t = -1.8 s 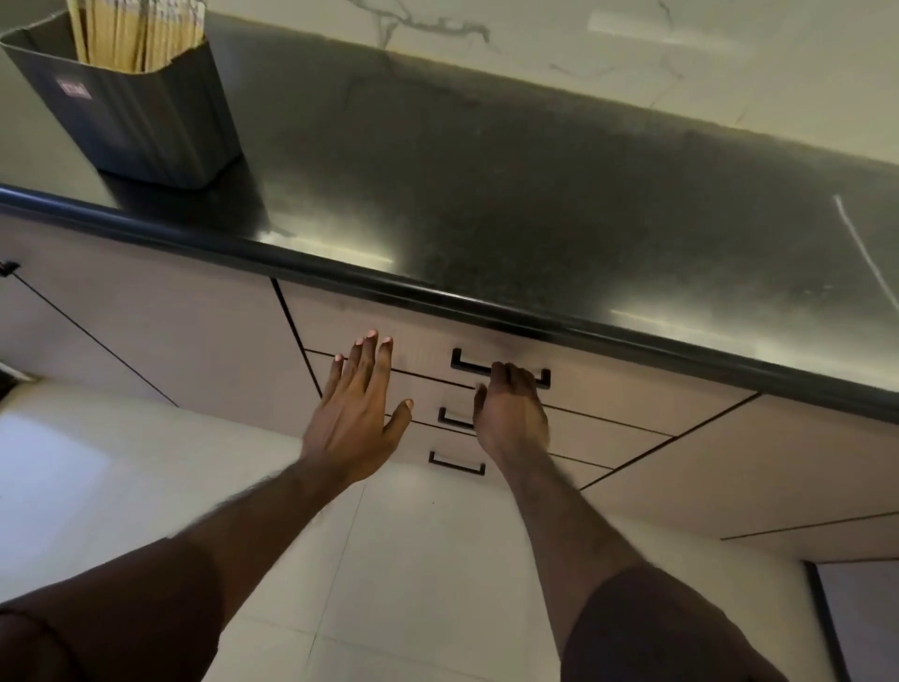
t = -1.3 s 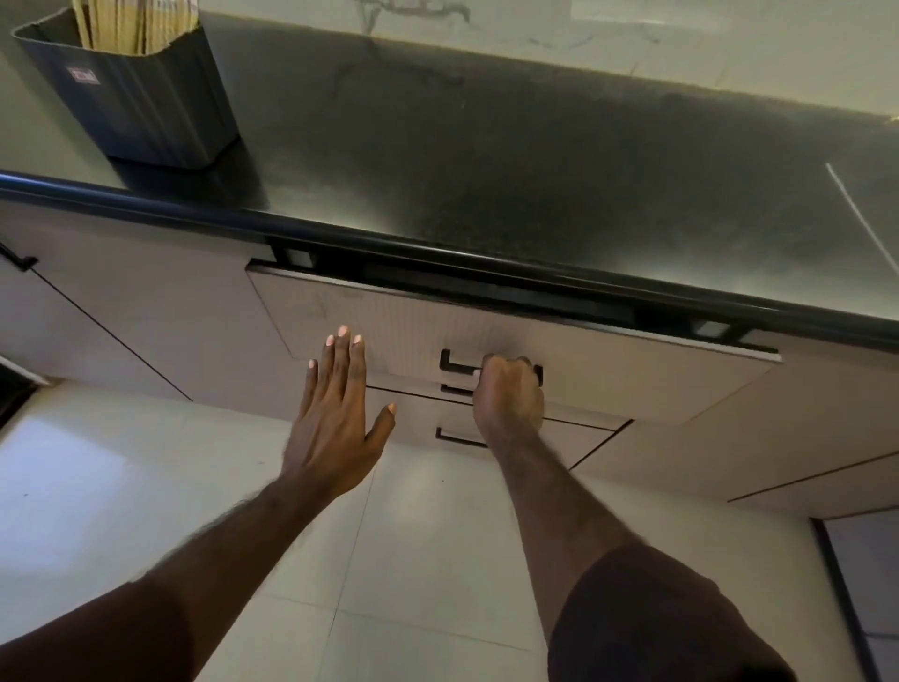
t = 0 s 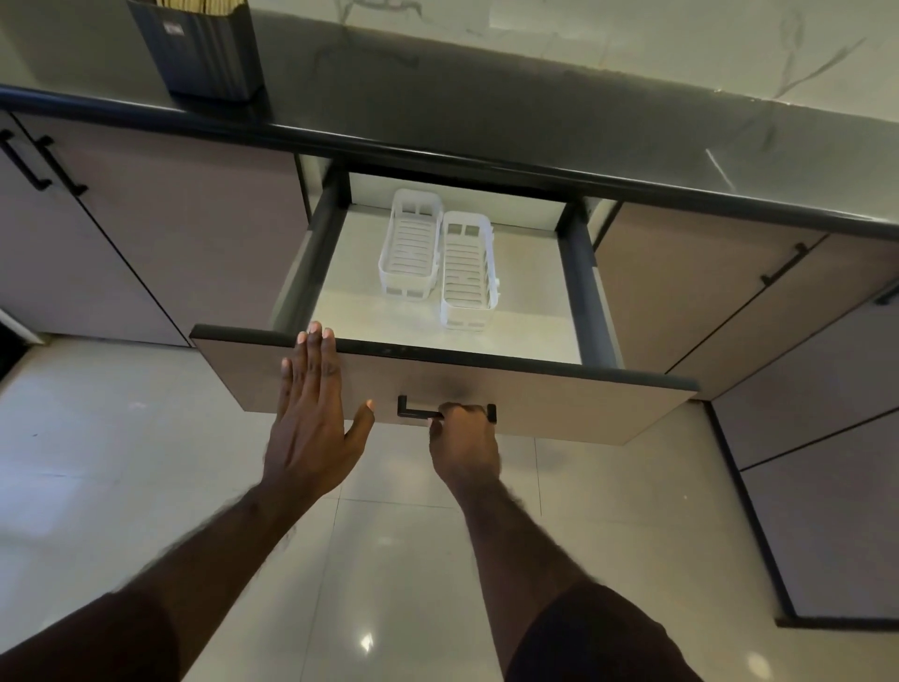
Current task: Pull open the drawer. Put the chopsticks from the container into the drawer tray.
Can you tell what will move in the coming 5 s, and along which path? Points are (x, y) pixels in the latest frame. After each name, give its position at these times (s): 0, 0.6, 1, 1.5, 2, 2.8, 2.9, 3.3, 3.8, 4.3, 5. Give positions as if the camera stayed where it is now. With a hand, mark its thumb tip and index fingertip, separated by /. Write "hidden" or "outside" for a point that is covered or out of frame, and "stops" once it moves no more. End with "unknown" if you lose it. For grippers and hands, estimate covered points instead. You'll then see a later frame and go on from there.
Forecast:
wide drawer with black handle: (449, 330) (425, 254) stops
left hand: (372, 400)/(328, 334) (417, 278)/(343, 161) outside outside outside outside outside outside outside outside outside
right hand: (432, 421)/(440, 416) (467, 276)/(469, 250) outside outside outside outside outside outside outside outside outside

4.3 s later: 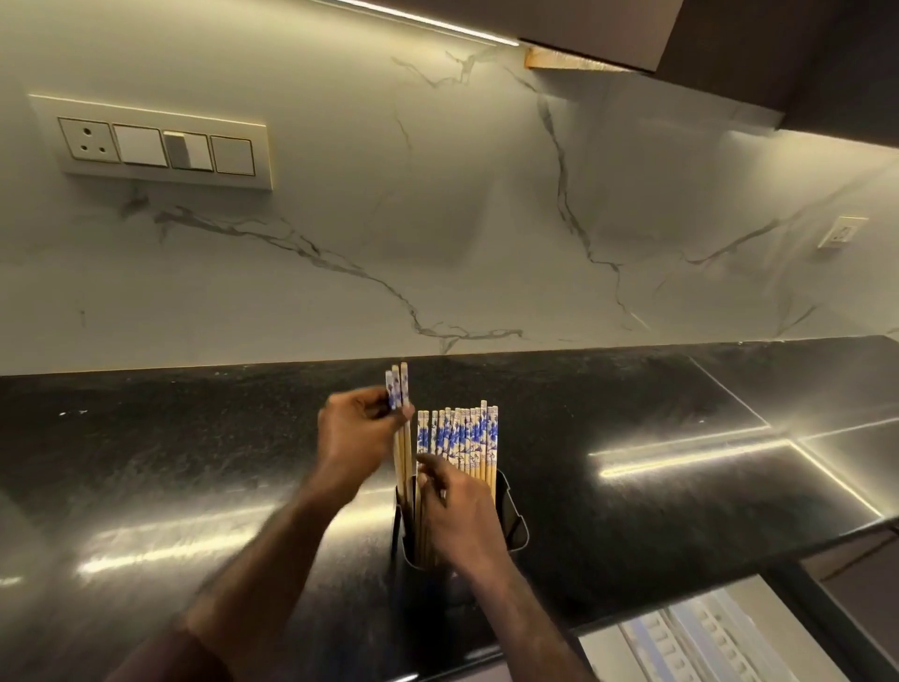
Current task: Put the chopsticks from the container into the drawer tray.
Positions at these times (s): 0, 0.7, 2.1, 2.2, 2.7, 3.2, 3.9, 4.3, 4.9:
bunch of blue-patterned wooden chopsticks: (403, 443) (589, 508) outside outside (661, 679) (648, 674) hidden hidden (678, 681)
left hand: (409, 413)/(409, 393) (603, 441)/(587, 414) (722, 677)/(703, 659) (704, 674)/(683, 649) outside/(685, 648) outside/(676, 664) (786, 649)/(766, 600) (624, 525)/(609, 495) (424, 450)/(405, 427)
right hand: (420, 474)/(413, 448) (606, 597)/(586, 598) outside outside outside outside (831, 673)/(809, 642) (662, 574)/(643, 549) (435, 506)/(429, 473)

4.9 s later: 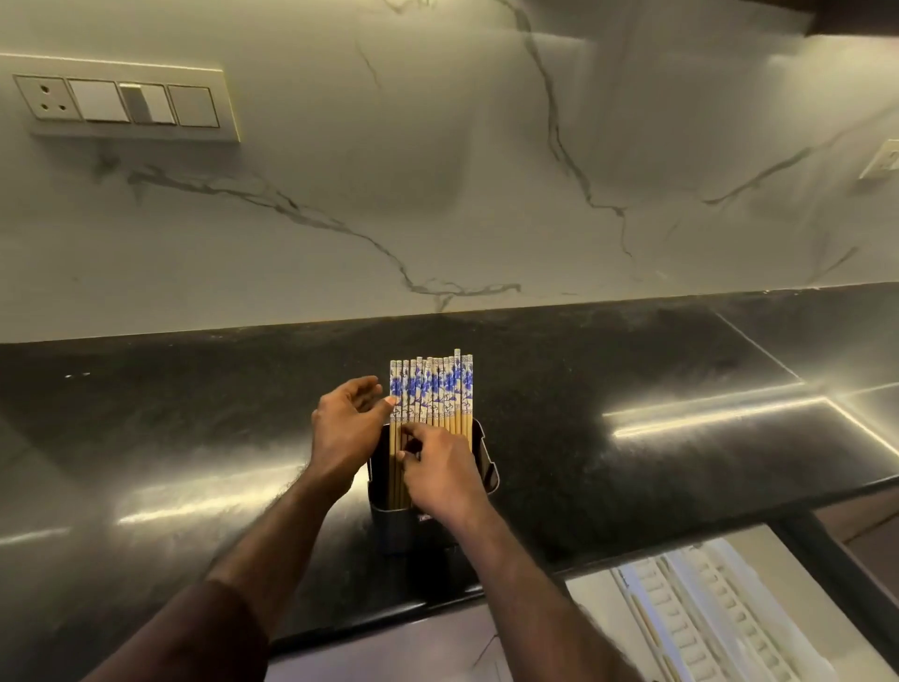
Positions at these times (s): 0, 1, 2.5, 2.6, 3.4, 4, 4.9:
bunch of blue-patterned wooden chopsticks: (400, 433) (452, 341) (673, 627) (671, 631) (664, 624) stops
bunch of blue-patterned wooden chopsticks: hidden hidden hidden hidden hidden (498, 457) (409, 425)
left hand: (392, 398)/(375, 377) (465, 285)/(460, 259) (679, 609)/(660, 563) (675, 614)/(662, 569) (720, 621)/(705, 602) (675, 456)/(665, 411) (428, 401)/(426, 361)
right hand: (402, 451)/(399, 420) (458, 416)/(444, 406) (693, 658)/(698, 650) (687, 647)/(694, 646) (744, 638)/(723, 612) (715, 460)/(706, 447) (423, 436)/(421, 408)

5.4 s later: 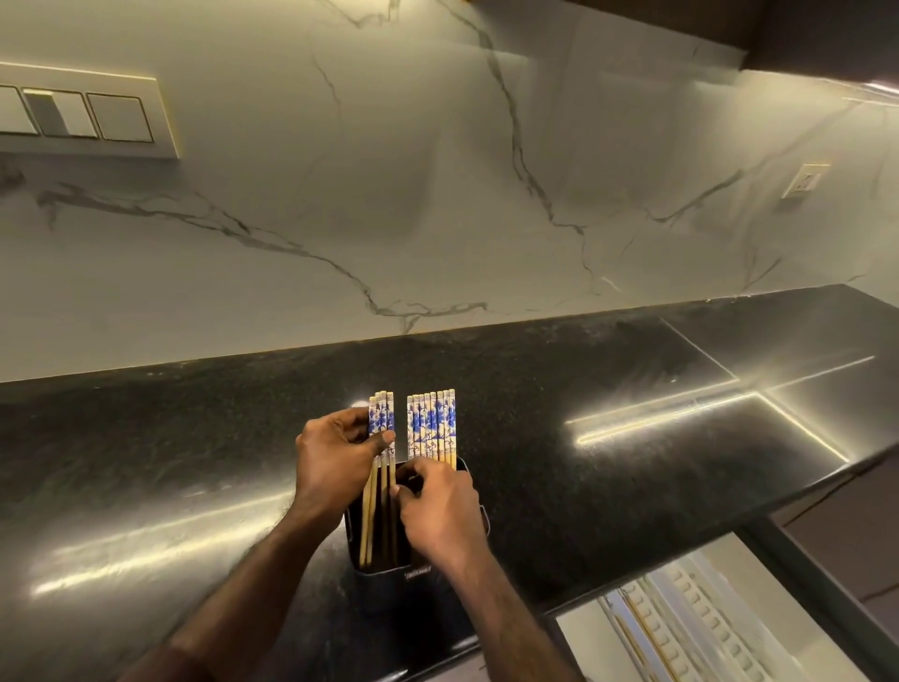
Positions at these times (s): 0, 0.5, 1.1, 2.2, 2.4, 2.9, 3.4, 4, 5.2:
bunch of blue-patterned wooden chopsticks: (378, 478) (421, 446) (772, 561) (686, 643) (667, 642) (664, 639) (682, 653) (682, 653) hidden
left hand: (393, 437)/(391, 411) (428, 380)/(422, 349) (766, 498)/(730, 461) (665, 609)/(645, 580) (651, 632)/(643, 580) (648, 636)/(647, 587) (708, 638)/(697, 597) (794, 583)/(772, 520) (409, 427)/(396, 403)
right hand: (397, 481)/(398, 461) (411, 470)/(399, 471) (721, 584)/(707, 591) (679, 638)/(682, 632) (676, 635)/(674, 629) (670, 649)/(665, 635) (739, 628)/(734, 617) (878, 573)/(849, 550) (416, 500)/(414, 475)

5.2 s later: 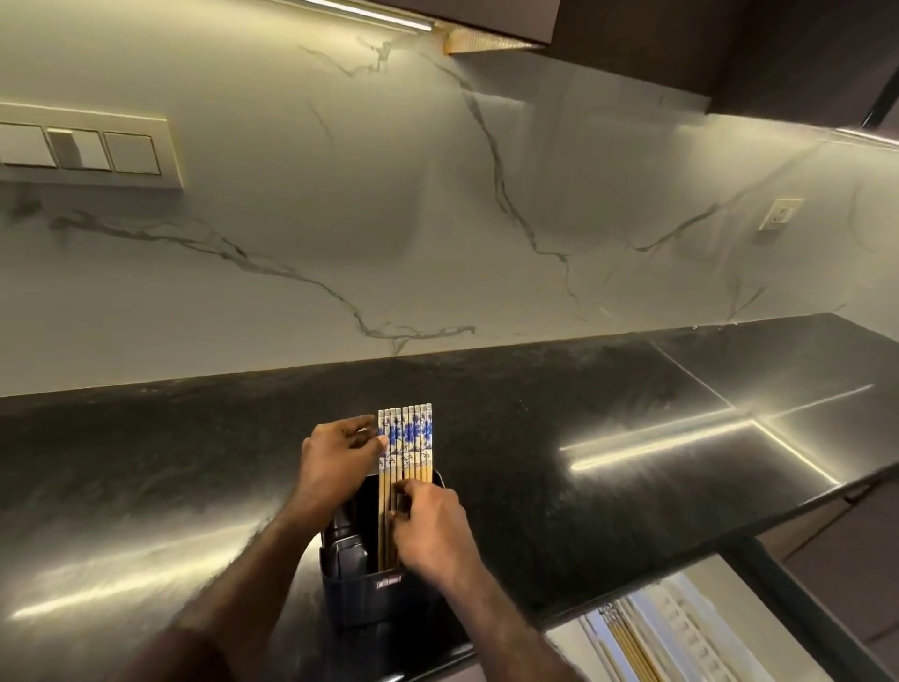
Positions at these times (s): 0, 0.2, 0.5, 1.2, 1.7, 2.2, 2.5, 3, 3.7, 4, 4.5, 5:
bunch of blue-patterned wooden chopsticks: (386, 485) (381, 487) (375, 484) (533, 441) outside outside (816, 680) (728, 668) outside outside stops
left hand: (386, 439)/(375, 416) (387, 439)/(387, 420) (386, 441)/(382, 420) (548, 352)/(543, 318) outside/(898, 532) (854, 614)/(843, 596) (790, 634)/(783, 630) (723, 642)/(694, 620) (716, 676)/(689, 653) (740, 663)/(723, 651) (897, 678)/(867, 624) (875, 668)/(821, 580)
right hand: (389, 509)/(389, 486) (385, 509)/(387, 481) (380, 510)/(380, 482) (533, 522)/(513, 521) outside outside outside outside outside outside outside outside

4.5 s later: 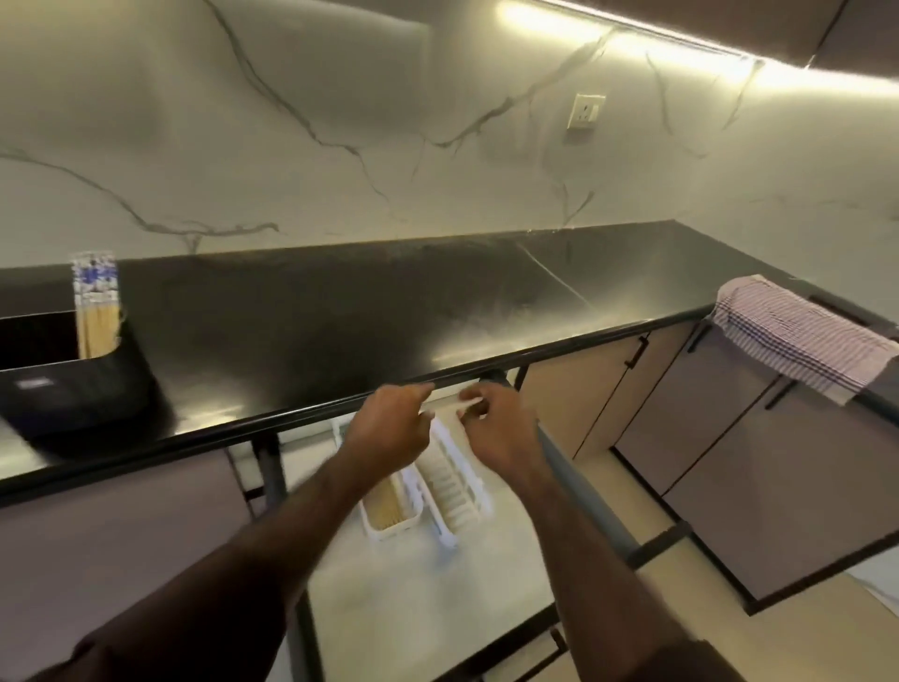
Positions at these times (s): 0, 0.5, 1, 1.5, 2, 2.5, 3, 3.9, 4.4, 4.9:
bunch of blue-patterned wooden chopsticks: hidden (83, 322) (83, 322) (83, 322) (73, 319) (33, 295) outside (395, 432) (467, 462) (449, 474)
left hand: (435, 410)/(436, 382) (211, 321)/(215, 279) outside/(12, 251) (49, 286)/(53, 252) (72, 286)/(78, 265) (40, 250)/(42, 237) outside (385, 351)/(388, 336) (459, 404)/(457, 398) (442, 437)/(434, 432)
right hand: (464, 408)/(460, 394) (246, 306)/(244, 293) (23, 280)/(25, 264) (57, 320)/(61, 305) (77, 314)/(80, 303) (40, 303)/(42, 300) outside/(1, 273) (390, 470)/(394, 480) (471, 483)/(471, 492) (442, 482)/(459, 488)

